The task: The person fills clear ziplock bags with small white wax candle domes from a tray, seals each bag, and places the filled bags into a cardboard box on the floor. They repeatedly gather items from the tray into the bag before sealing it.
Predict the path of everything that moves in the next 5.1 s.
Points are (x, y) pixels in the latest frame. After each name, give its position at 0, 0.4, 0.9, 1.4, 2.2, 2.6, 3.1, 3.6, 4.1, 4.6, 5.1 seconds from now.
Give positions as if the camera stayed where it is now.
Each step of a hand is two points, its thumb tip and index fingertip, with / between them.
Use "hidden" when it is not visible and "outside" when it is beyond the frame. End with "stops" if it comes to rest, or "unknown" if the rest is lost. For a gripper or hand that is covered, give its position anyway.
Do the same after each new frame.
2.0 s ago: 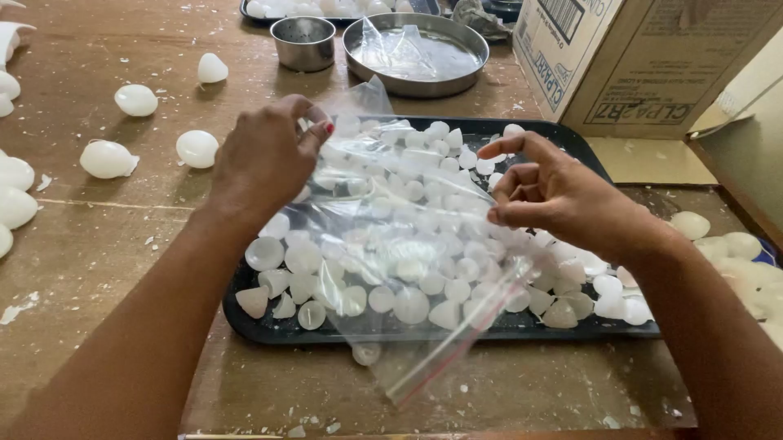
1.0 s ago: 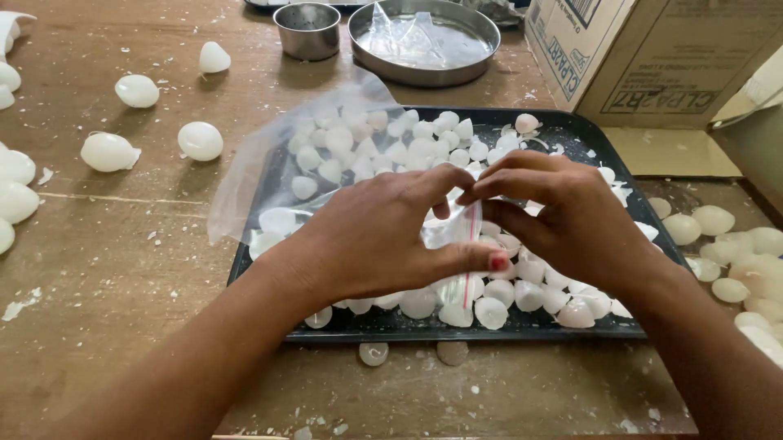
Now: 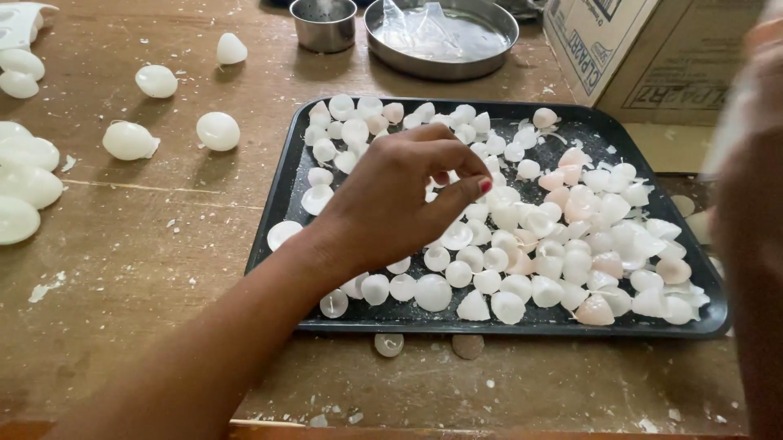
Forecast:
clear ziplock bag with red seal: (744, 110) (588, 101) (549, 113) (556, 100) (528, 109) (540, 129) (554, 129) (553, 124) (565, 122) (560, 142) (562, 149)
white wax candle dome: hidden hidden hidden hidden hidden hidden hidden (438, 151) (491, 173) (494, 158) (492, 196)
left hand: (484, 184)/(475, 183) (467, 168)/(464, 184) (452, 168)/(459, 174) (428, 156)/(427, 171) (425, 182)/(408, 170) (428, 181)/(439, 152) (394, 106)/(404, 91) (433, 159)/(439, 134) (501, 168)/(492, 152) (481, 139)/(472, 137) (350, 136)/(350, 115)
right hand: (607, 87)/(607, 91) (477, 174)/(480, 169) (472, 183)/(467, 163) (445, 178)/(442, 143) (521, 134)/(508, 145) (511, 201)/(496, 104) (532, 196)/(492, 105) (540, 197)/(498, 117) (496, 210)/(486, 125) (473, 198)/(470, 134) (507, 181)/(495, 145)

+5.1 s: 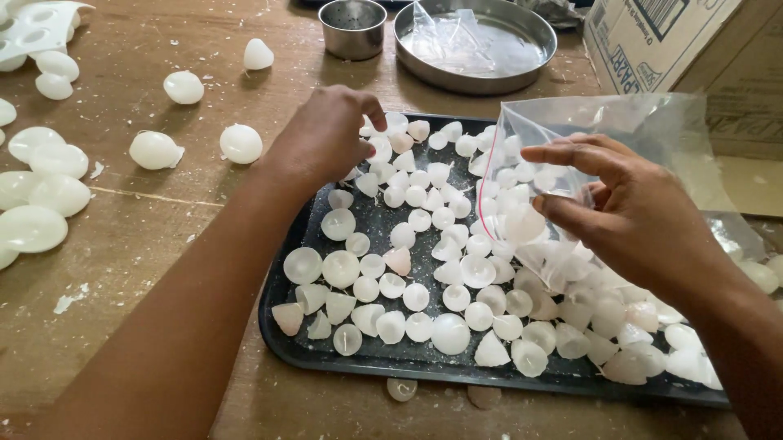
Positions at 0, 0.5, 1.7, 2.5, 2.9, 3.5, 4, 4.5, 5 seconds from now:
clear ziplock bag with red seal: (606, 177) (601, 192) (572, 176) (579, 186) (580, 185) (579, 186) (586, 181) (567, 180) (571, 182)
white wax candle dome: (379, 148) (392, 137) (531, 173) hidden hidden hidden hidden hidden hidden
white wax candle dome: (357, 119) (357, 119) (357, 119) (369, 127) (392, 130) (442, 138) (510, 148) hidden hidden
white wax candle dome: (395, 123) (395, 123) (395, 123) (395, 123) (395, 123) (391, 137) (545, 155) hidden hidden
white wax candle dome: (522, 222) (540, 229) (548, 201) hidden hidden hidden hidden hidden hidden
left hand: (373, 148)/(374, 125) (392, 165)/(382, 128) (491, 187)/(473, 141) (368, 150)/(365, 129) (380, 119)/(390, 82) (382, 156)/(401, 135) (551, 177)/(555, 138) (508, 125)/(525, 83) (338, 142)/(337, 144)
right hand: (540, 207)/(529, 166) (561, 181)/(535, 159) (567, 181)/(548, 128) (545, 221)/(500, 165) (542, 221)/(497, 162) (546, 221)/(501, 160) (551, 218)/(541, 144) (553, 204)/(552, 124) (569, 208)/(560, 128)

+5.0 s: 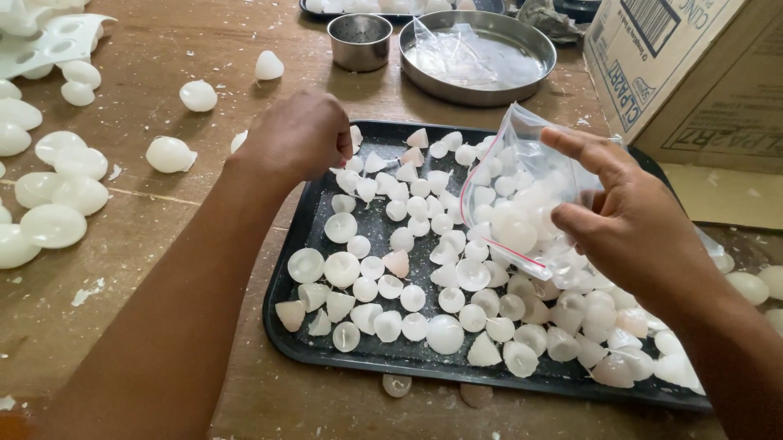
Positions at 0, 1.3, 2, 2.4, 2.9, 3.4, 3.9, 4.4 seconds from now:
clear ziplock bag with red seal: (563, 196) (585, 206) (580, 206) (587, 206) (595, 207) (577, 213) (570, 220) (575, 215)
white wax candle dome: (341, 269) (341, 269) (341, 269) (341, 269) (341, 269) (332, 270) (534, 240) hidden
left hand: (341, 154)/(340, 156) (483, 224)/(416, 228) (516, 230)/(476, 260) (502, 257)/(470, 268) (393, 256)/(375, 239) (338, 297)/(356, 268) (531, 262)/(575, 217) (429, 184)/(432, 155)
right hand: (560, 220)/(553, 144) (557, 225)/(538, 142) (512, 239)/(529, 147) (498, 255)/(521, 149) (520, 218)/(534, 151) (518, 234)/(509, 162) (554, 214)/(526, 165) (576, 213)/(546, 160)

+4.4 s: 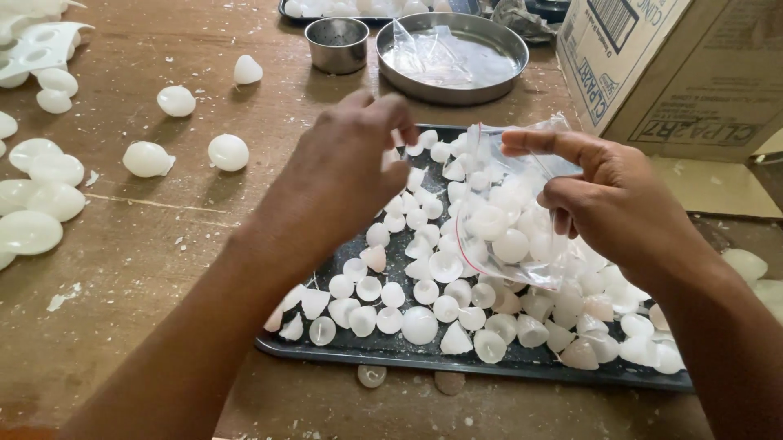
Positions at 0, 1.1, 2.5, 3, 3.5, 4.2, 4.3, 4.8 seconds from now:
clear ziplock bag with red seal: (544, 202) (537, 207) (550, 202) (530, 211) (528, 204) (449, 111) (441, 91) (427, 291)
left hand: (405, 175)/(407, 147) (433, 217)/(415, 188) (445, 187)/(461, 194) (436, 182)/(440, 179) (401, 185)/(453, 155) (399, 32)/(381, 24) outside (487, 64)/(442, 70)
right hand: (546, 199)/(517, 150) (522, 201)/(492, 155) (513, 210)/(490, 133) (507, 207)/(497, 182) (523, 269)/(500, 193) (551, 192)/(544, 187) (543, 185)/(534, 178) (549, 314)/(520, 321)

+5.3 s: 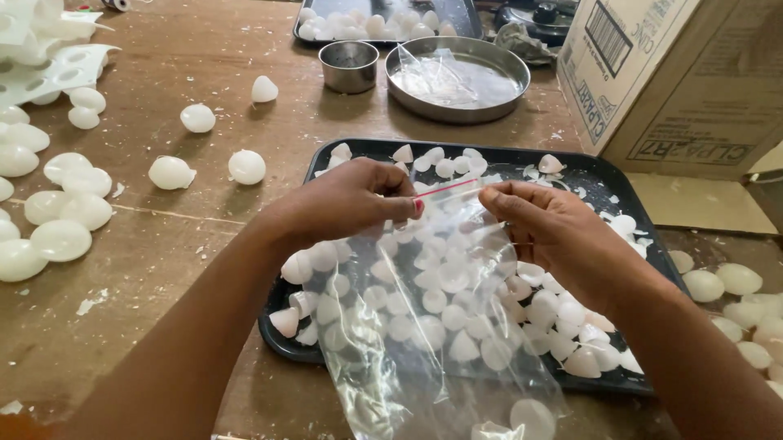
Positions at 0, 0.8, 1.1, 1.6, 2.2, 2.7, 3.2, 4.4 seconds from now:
clear ziplock bag with red seal: (434, 324) (424, 318) (427, 327) (420, 331) (424, 327) (423, 329) (425, 326) (431, 322)
left hand: (419, 211)/(411, 221) (418, 213)/(416, 219) (428, 220)/(424, 217) (422, 216)/(419, 221) (434, 217)/(423, 221) (434, 214)/(424, 220) (428, 214)/(414, 224) (418, 215)/(407, 216)
right hand: (491, 194)/(469, 212) (452, 205)/(447, 210) (450, 210)/(447, 216) (450, 209)/(447, 215) (445, 212)/(440, 220) (442, 210)/(433, 215) (445, 205)/(440, 213) (451, 199)/(447, 207)

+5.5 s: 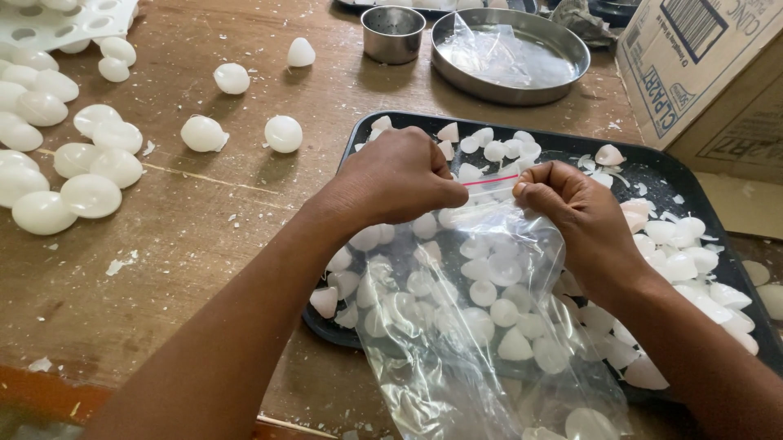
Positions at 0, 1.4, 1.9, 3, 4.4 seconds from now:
clear ziplock bag with red seal: (489, 318) (492, 313) (501, 307) (505, 307) (499, 299)
left hand: (455, 202)/(433, 210) (435, 187)/(427, 193) (431, 188)/(419, 194) (405, 176)/(403, 179) (382, 166)/(375, 168)
right hand: (522, 184)/(514, 191) (538, 177)/(530, 184) (549, 172)/(543, 177) (558, 170)/(555, 173) (563, 170)/(560, 172)

